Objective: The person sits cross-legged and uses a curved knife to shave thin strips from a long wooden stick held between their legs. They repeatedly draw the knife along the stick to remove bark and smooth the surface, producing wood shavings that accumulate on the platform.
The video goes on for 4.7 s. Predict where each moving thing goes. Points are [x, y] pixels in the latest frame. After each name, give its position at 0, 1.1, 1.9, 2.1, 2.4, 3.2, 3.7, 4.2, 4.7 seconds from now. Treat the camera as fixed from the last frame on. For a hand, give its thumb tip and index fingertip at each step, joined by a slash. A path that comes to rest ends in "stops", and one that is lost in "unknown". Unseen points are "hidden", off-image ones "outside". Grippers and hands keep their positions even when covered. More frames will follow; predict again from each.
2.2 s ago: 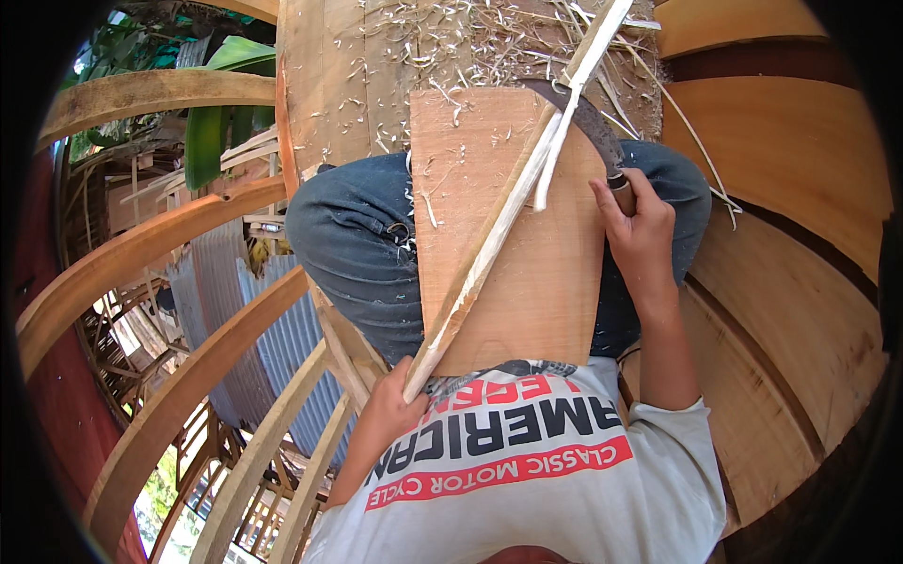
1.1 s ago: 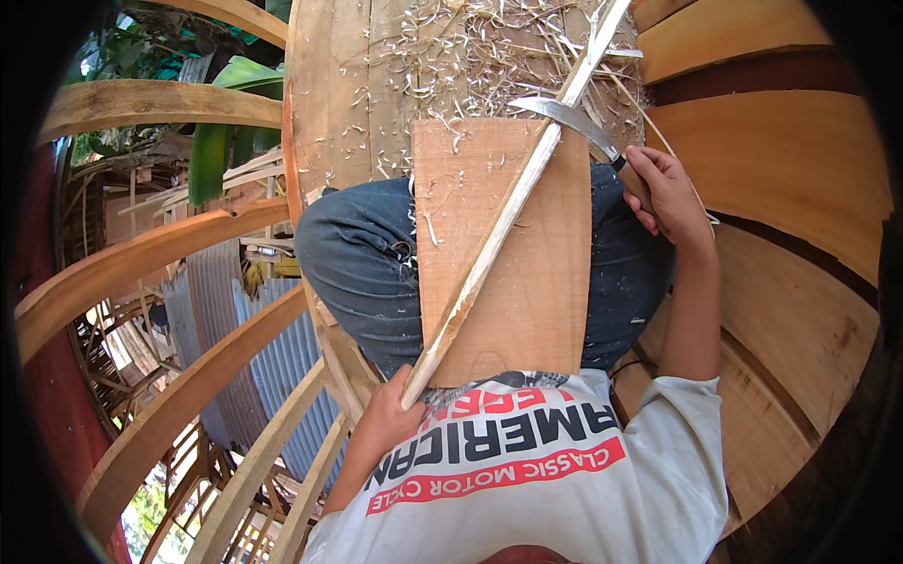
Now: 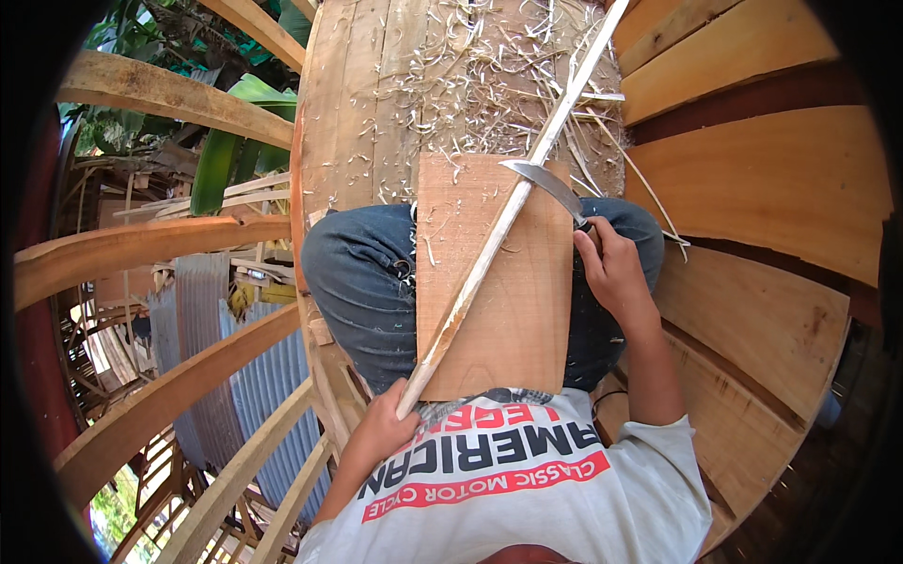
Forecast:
long wooden stick: [512, 207] [516, 202] [508, 202] [509, 203] [505, 201] [495, 204] [494, 187] [499, 193] [517, 197]
curved knife: [571, 204] [562, 182] [561, 172] [583, 139] [580, 136] [614, 116] [589, 133] [590, 133] [560, 226]
left hand: [414, 412]/[409, 395] [425, 407]/[412, 393] [425, 405]/[418, 391] [425, 403]/[417, 389] [423, 403]/[419, 388] [423, 398]/[415, 389] [431, 389]/[415, 383] [435, 393]/[410, 388] [441, 403]/[414, 394]
right hand: [572, 241]/[580, 236] [582, 179]/[600, 185] [561, 193]/[581, 199] [573, 170]/[593, 178] [574, 166]/[592, 172] [605, 139]/[606, 143] [592, 144]/[595, 153] [587, 147]/[593, 158] [553, 237]/[584, 249]

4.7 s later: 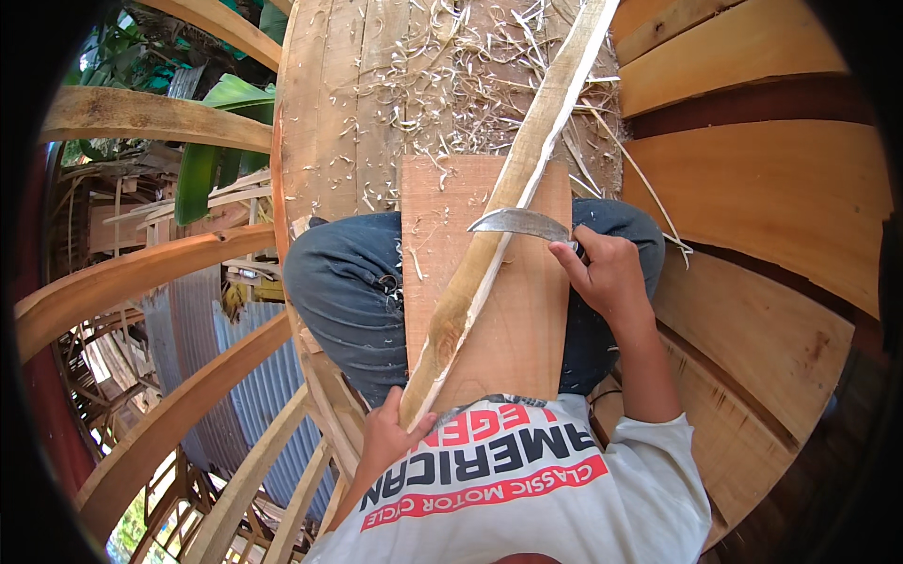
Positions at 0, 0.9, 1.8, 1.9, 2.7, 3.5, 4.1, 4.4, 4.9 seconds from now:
long wooden stick: [509, 197] [508, 222] [502, 219] [506, 207] [506, 229] [514, 244] [494, 243] [497, 254] [483, 256]
curved knife: [556, 233] [555, 251] [558, 206] [545, 226] [536, 293] [645, 134] [528, 303] [594, 191] [528, 300]
right hand: [549, 245]/[581, 256] [541, 265]/[586, 269] [543, 221]/[588, 231] [536, 229]/[581, 236] [522, 306]/[567, 308] [634, 148]/[660, 183] [513, 317]/[562, 317] [578, 212]/[621, 236] [508, 313]/[559, 312]

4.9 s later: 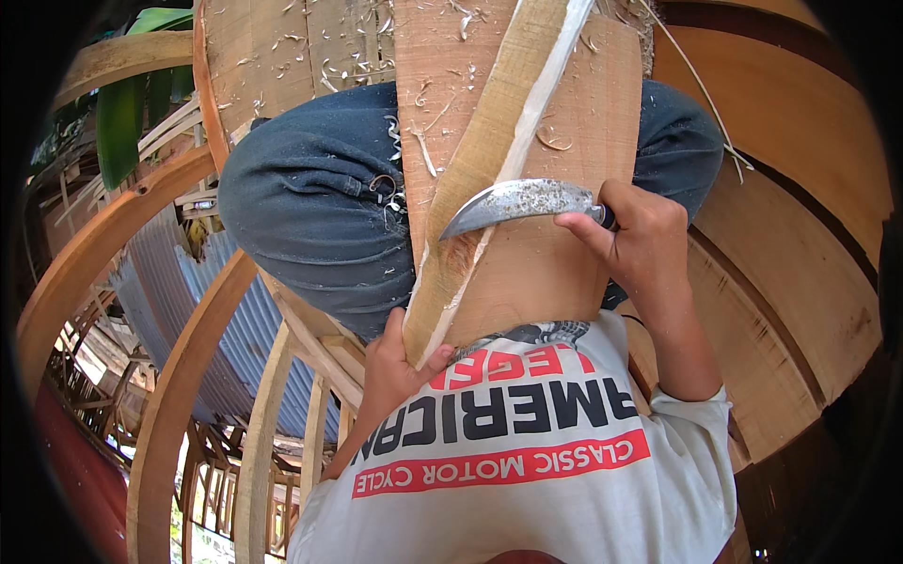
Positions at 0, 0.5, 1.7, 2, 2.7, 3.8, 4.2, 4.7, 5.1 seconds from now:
long wooden stick: [498, 138] [488, 129] [471, 68] [468, 69] [460, 51] [507, 17] [506, 14] [475, 46] [469, 65]
curved knife: [576, 202] [614, 56] outside outside outside outside outside outside outside
left hand: [455, 344]/[418, 322] [454, 336]/[422, 313] [437, 321]/[420, 293] [437, 322]/[425, 290] [428, 302]/[419, 275] [428, 291]/[424, 291] [425, 284]/[422, 294] [406, 277]/[404, 304] [416, 274]/[412, 299]
right hand: [552, 219]/[614, 220] [585, 73]/[644, 93] [558, 0]/[610, 28] [571, 9]/[613, 30] outside/[611, 22] [645, 50]/[624, 38] [656, 11]/[642, 3] [631, 8]/[621, 3] [618, 21]/[620, 20]

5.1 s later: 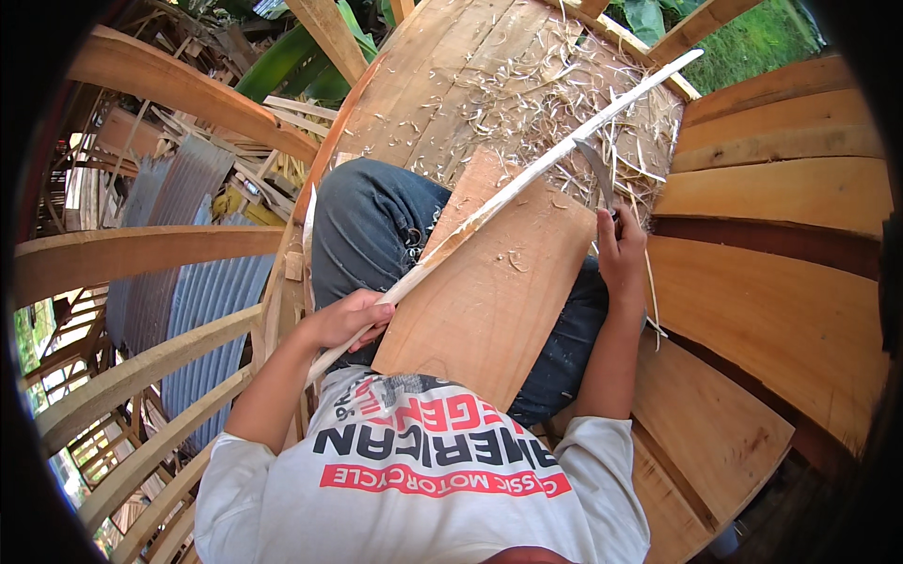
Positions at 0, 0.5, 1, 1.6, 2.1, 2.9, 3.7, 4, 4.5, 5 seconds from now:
long wooden stick: [495, 203] [485, 212] [506, 229] [497, 224] [514, 236] [520, 232] [519, 264] [522, 261] [520, 269] [512, 258]
curved knife: [608, 195] [492, 296] [485, 316] [494, 322] [529, 285] [578, 297] [521, 315] [552, 291] [515, 327] [543, 289]
left hand: [393, 307]/[377, 329] [391, 327]/[376, 332] [410, 382]/[403, 365] [402, 373]/[402, 364] [402, 390]/[406, 371] [369, 376]/[359, 352] [356, 394]/[343, 359] [361, 395]/[349, 359] [362, 396]/[352, 359] [371, 390]/[363, 352]
right hand: [599, 212]/[604, 214] [486, 310]/[507, 318] [462, 328]/[511, 334] [480, 326]/[523, 335] [502, 291]/[552, 309] [561, 306]/[572, 332] [506, 320]/[540, 344] [542, 290]/[573, 320] [495, 327]/[535, 350] [523, 291]/[567, 317]

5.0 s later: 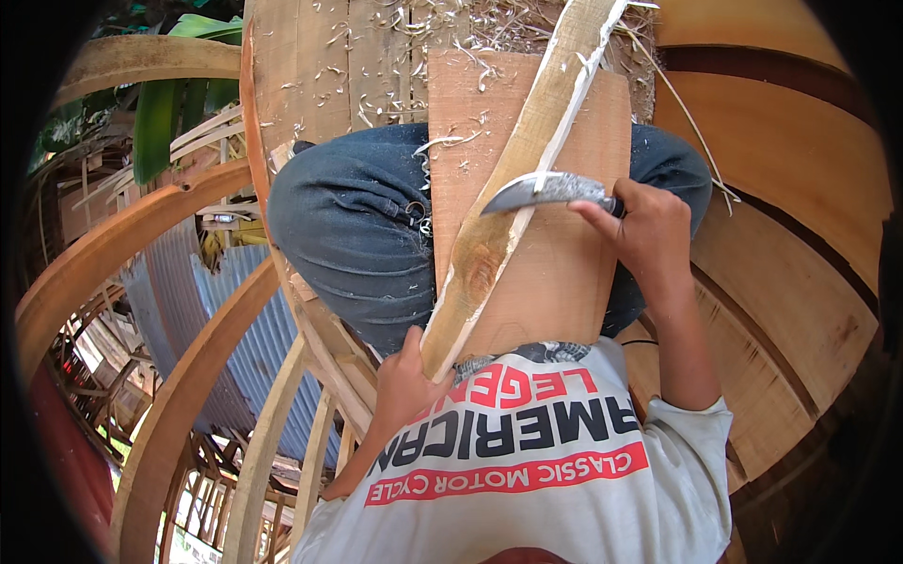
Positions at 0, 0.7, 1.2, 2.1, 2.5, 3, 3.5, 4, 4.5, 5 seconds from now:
long wooden stick: [529, 155] [523, 147] [528, 132] [511, 99] [511, 97] [508, 100] [499, 94] [516, 92] [485, 96] [511, 112]
curved knife: [590, 192] [641, 62] [636, 73] [646, 117] [584, 184] [560, 222] [635, 106] [614, 159] [558, 222] [554, 209]
left hand: [453, 371]/[425, 339] [455, 366]/[422, 336] [449, 365]/[418, 338] [414, 356]/[402, 333] [408, 353]/[399, 329] [404, 351]/[395, 329] [405, 351]/[394, 328] [410, 351]/[397, 330] [422, 340]/[404, 330] [425, 341]/[406, 331]
right hand: [570, 206]/[628, 213] [623, 68]/[662, 104] [620, 79]/[655, 115] [637, 174]/[629, 146] [616, 204]/[603, 175] [600, 218]/[586, 184] [633, 154]/[619, 135] [622, 192]/[620, 191] [550, 241]/[580, 237] [541, 230]/[587, 235]

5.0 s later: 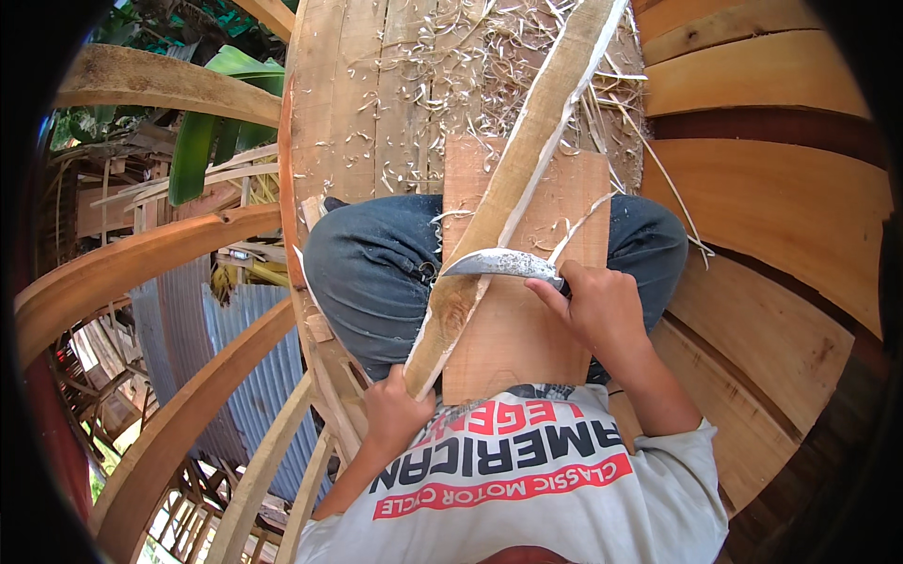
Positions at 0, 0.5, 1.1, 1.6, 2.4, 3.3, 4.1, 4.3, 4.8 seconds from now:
long wooden stick: [512, 185] [513, 198] [524, 196] [497, 207] [509, 188] [473, 178] [465, 159] [450, 162] [426, 146]
curved knife: [543, 271] [552, 245] [640, 193] [552, 232] [683, 89] [570, 80] [637, 78] [593, 108] [618, 98]
left hand: [426, 385]/[410, 375] [430, 388]/[414, 378] [429, 389]/[413, 380] [432, 389]/[415, 377] [434, 379]/[417, 369] [435, 375]/[420, 368] [422, 370]/[410, 363] [410, 381]/[401, 374] [378, 389]/[377, 383]
right hand: [531, 289]/[572, 293] [535, 260]/[586, 268] [628, 198]/[652, 234] [534, 249]/[595, 254] [662, 94]/[693, 139] [546, 89]/[610, 110] [629, 86]/[637, 115] [591, 128]/[593, 147] [606, 115]/[595, 125]

